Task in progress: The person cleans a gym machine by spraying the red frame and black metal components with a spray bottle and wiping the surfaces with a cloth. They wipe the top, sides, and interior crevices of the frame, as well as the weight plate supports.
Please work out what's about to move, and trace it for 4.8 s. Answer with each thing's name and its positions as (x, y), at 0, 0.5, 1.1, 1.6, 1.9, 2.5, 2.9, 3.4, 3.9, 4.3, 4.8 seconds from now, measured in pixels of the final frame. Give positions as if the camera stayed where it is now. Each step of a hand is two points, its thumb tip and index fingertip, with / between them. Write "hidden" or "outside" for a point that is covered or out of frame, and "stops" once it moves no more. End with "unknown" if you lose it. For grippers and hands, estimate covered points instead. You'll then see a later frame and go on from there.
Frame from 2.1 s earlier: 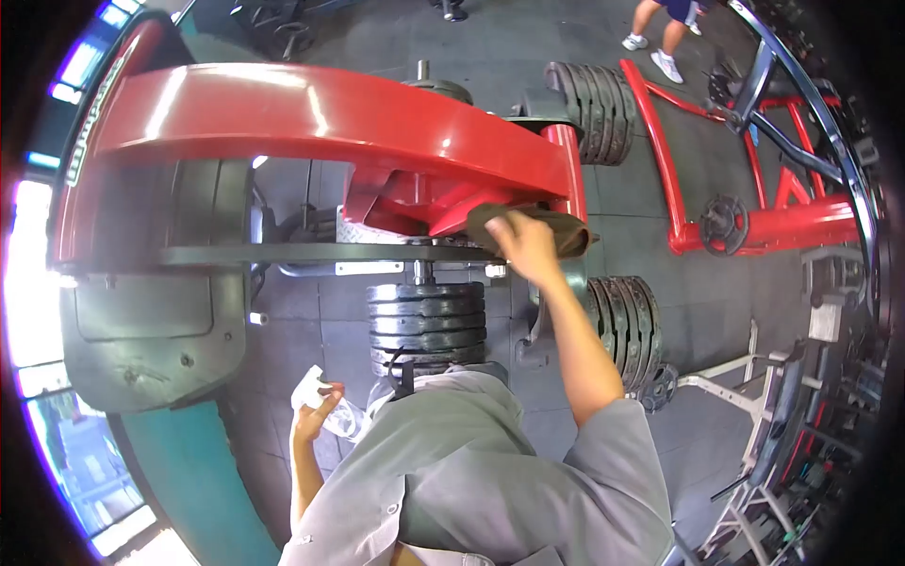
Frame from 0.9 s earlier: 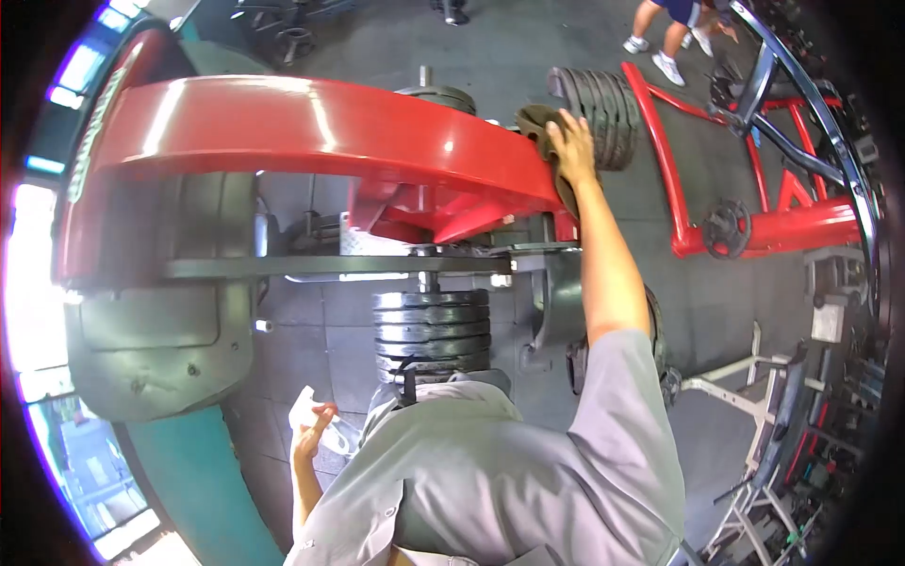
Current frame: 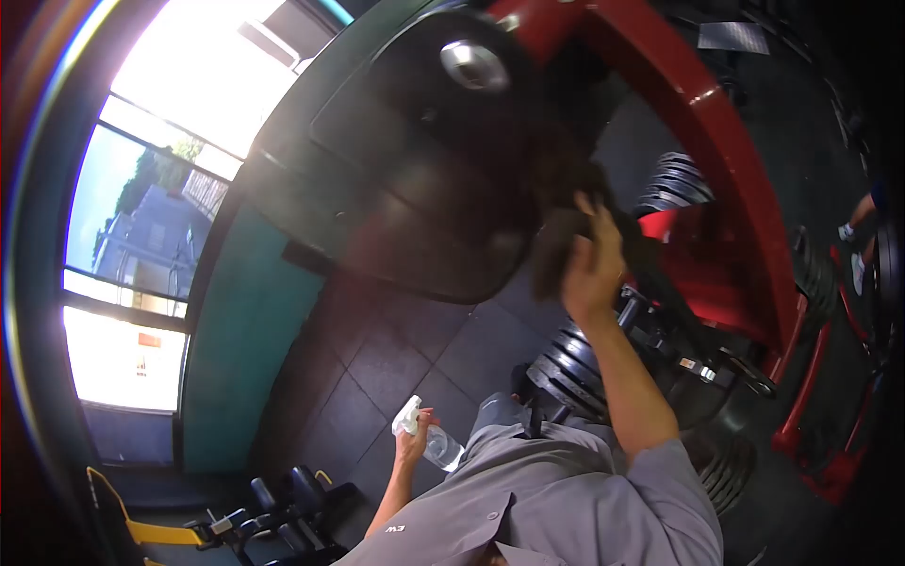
brown cloth: (568, 215) (414, 228) (590, 274) (596, 216) (595, 195) (612, 250) (593, 226) (620, 258) (586, 476) (486, 556) outside
clear spray bottle with white trigger: (428, 437) (383, 390) (400, 379) (417, 409) (428, 404) (453, 392) (475, 392) (497, 420) (522, 498) (423, 561) outside
left hand: (424, 410)/(430, 408) (372, 362)/(385, 363) (394, 347)/(404, 351) (413, 386)/(416, 379) (429, 381)/(428, 372) (459, 365)/(455, 357) (478, 359)/(471, 349) (503, 395)/(500, 386) (546, 501)/(554, 487) (439, 565)/(447, 558) outside
right hand: (567, 236)/(575, 202) (416, 239)/(419, 205) (623, 294)/(606, 252) (569, 166)/(569, 165) (580, 198)/(578, 174) (620, 258)/(637, 219) (599, 258)/(605, 188) (638, 267)/(644, 228) (636, 455)/(621, 434) (524, 550)/(526, 543) outside

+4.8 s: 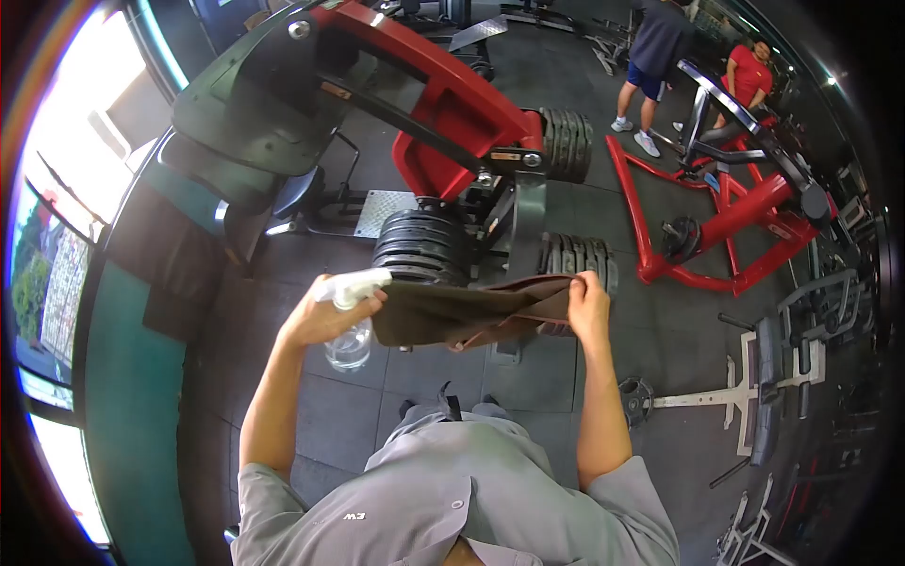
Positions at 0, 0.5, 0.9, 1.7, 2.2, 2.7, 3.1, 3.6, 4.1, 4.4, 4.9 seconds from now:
brown cloth: (474, 311) (590, 336) (613, 360) (466, 243) (441, 250) (538, 121) (532, 179) (528, 182) (530, 185) (536, 188) (561, 174)
clear spray bottle with white trigger: (351, 323) (470, 365) (541, 372) (424, 280) (377, 246) (490, 135) (486, 216) (470, 172) (385, 278) (377, 310) (376, 315)
left hand: (376, 305)/(379, 294) (495, 361)/(506, 333) (566, 371)/(581, 352) (445, 258)/(458, 251) (404, 250)/(428, 241) (489, 133)/(508, 121) (499, 213)/(507, 205) (480, 170)/(480, 166) (373, 254)/(373, 263) (369, 285)/(371, 295) (359, 292)/(361, 295)
right hand: (578, 282)/(573, 278) (584, 311)/(572, 313) (616, 307)/(617, 305) (468, 276)/(475, 266) (455, 247)/(471, 247) (574, 136)/(573, 125) (555, 217)/(555, 209) (512, 195)/(528, 175) (516, 192)/(547, 179) (532, 193)/(553, 183) (550, 175)/(552, 179)

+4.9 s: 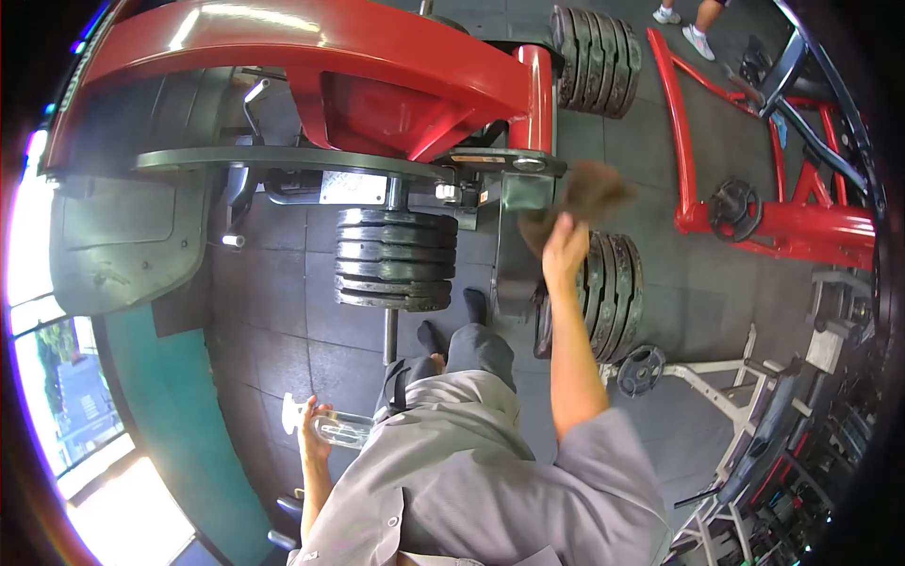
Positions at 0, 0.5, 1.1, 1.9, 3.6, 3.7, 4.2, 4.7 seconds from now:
brown cloth: (580, 202) (553, 190) (525, 273) (522, 207) hidden (501, 274) (517, 297) (528, 220)
clear spray bottle with white trigger: (331, 424) (337, 436) (342, 446) (343, 427) (472, 326) (469, 322) (460, 324) (444, 362)
left hand: (307, 405)/(312, 399) (309, 421)/(316, 415) (312, 430)/(322, 425) (345, 416)/(342, 404) (479, 325)/(478, 322) (476, 319)/(476, 317) (467, 323)/(466, 321) (450, 363)/(451, 356)
right hand: (558, 212)/(564, 203) (555, 195)/(554, 198) (514, 273)/(543, 260) (510, 190)/(545, 179) (500, 271)/(521, 255) (500, 279)/(520, 273) (491, 293)/(503, 289) (497, 206)/(499, 180)

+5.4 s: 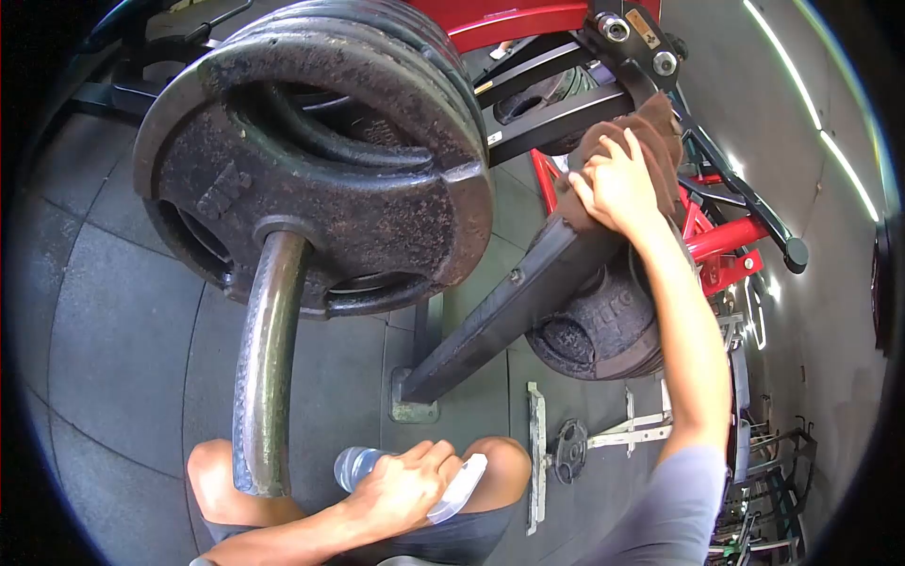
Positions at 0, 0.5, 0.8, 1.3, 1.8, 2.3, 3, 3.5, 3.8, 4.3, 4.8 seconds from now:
brown cloth: (629, 156) (575, 227) (547, 269) (457, 339) (559, 265) (463, 375) (637, 229) (667, 125) (643, 100) (648, 125) (621, 193)
clear spray bottle with white trigger: (403, 478) (395, 488) (393, 486) (386, 495) (402, 482) (398, 493) (452, 497) (420, 469) (400, 456) (401, 463) (396, 471)
left hand: (434, 494)/(453, 467) (427, 498)/(435, 476) (433, 500)/(445, 475) (422, 506)/(434, 483) (427, 492)/(435, 476) (411, 506)/(425, 480) (479, 495)/(470, 481) (449, 472)/(445, 460) (439, 462)/(436, 450) (433, 471)/(436, 455) (417, 484)/(435, 461)
right hand: (572, 180)/(590, 177) (500, 271)/(517, 262) (468, 274)/(484, 274) (416, 363)/(425, 355) (523, 280)/(547, 248) (419, 376)/(460, 371) (600, 208)/(651, 218) (631, 102)/(640, 88) (625, 81)/(636, 64) (649, 100)/(668, 97) (632, 172)/(670, 158)

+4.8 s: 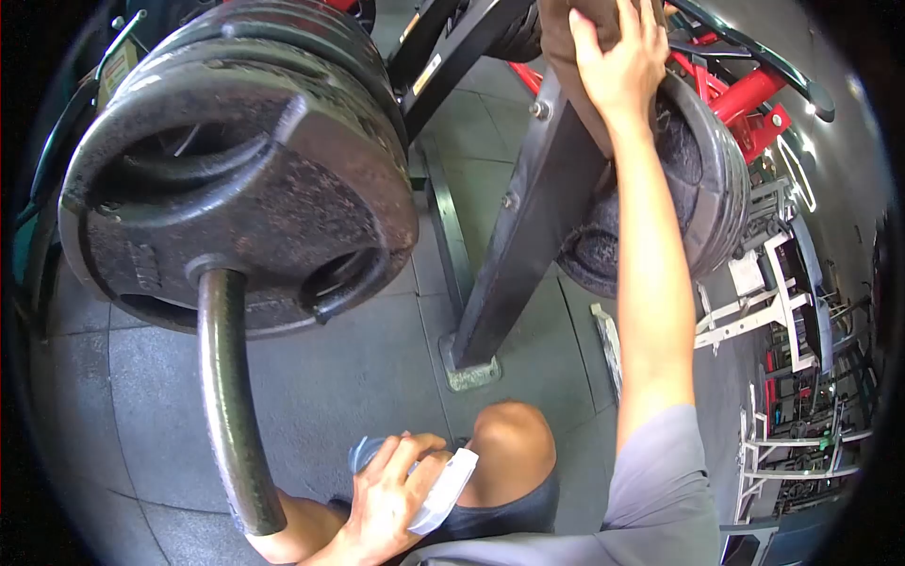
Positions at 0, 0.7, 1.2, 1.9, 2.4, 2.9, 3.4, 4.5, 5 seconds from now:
brown cloth: (587, 54) (532, 217) (585, 138) (501, 278) (517, 290) (520, 296) (541, 215) outside outside
clear spray bottle with white trigger: (410, 478) (416, 493) (434, 497) (420, 501) (434, 497) (458, 477) (467, 466) (407, 488) (375, 477)
left hand: (442, 485)/(450, 460) (452, 501)/(458, 470) (464, 499)/(474, 478) (468, 514)/(469, 492) (461, 511)/(468, 482) (470, 467)/(472, 458) (480, 463)/(471, 450) (439, 495)/(441, 466) (420, 486)/(421, 466)
right hand: (586, 23)/outside (484, 244)/(494, 196) (528, 124)/(576, 79) (461, 323)/(460, 298) (501, 310)/(518, 279) (504, 300)/(504, 290) (505, 224)/(521, 212) outside outside

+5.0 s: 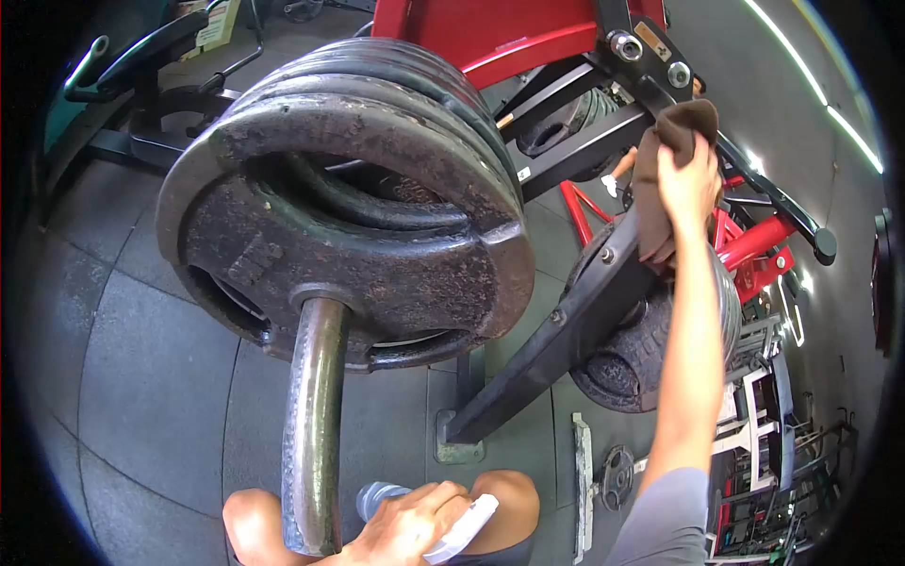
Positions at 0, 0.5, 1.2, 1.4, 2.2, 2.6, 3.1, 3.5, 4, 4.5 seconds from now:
brown cloth: (670, 170) (613, 279) (607, 279) (657, 166) hidden hidden (688, 310) (651, 245) (718, 255) hidden
clear spray bottle with white trigger: (421, 515) (417, 542) outside (407, 540) (398, 476) (372, 510) outside (347, 564) hidden hidden
left hand: (462, 527)/(468, 510) (462, 556)/(465, 542) outside/(466, 555) (429, 545)/(433, 532) (408, 474)/(409, 458) (383, 496)/(393, 473) outside/(418, 564) outside/(445, 558) unknown
right hand: (663, 146)/(699, 128) (593, 265)/(641, 249) (590, 279)/(611, 239) (655, 148)/(673, 122) (456, 233)/(472, 218) (506, 233)/(485, 232) (752, 306)/(743, 288) (693, 177)/(702, 186) (736, 217)/(705, 253) unknown

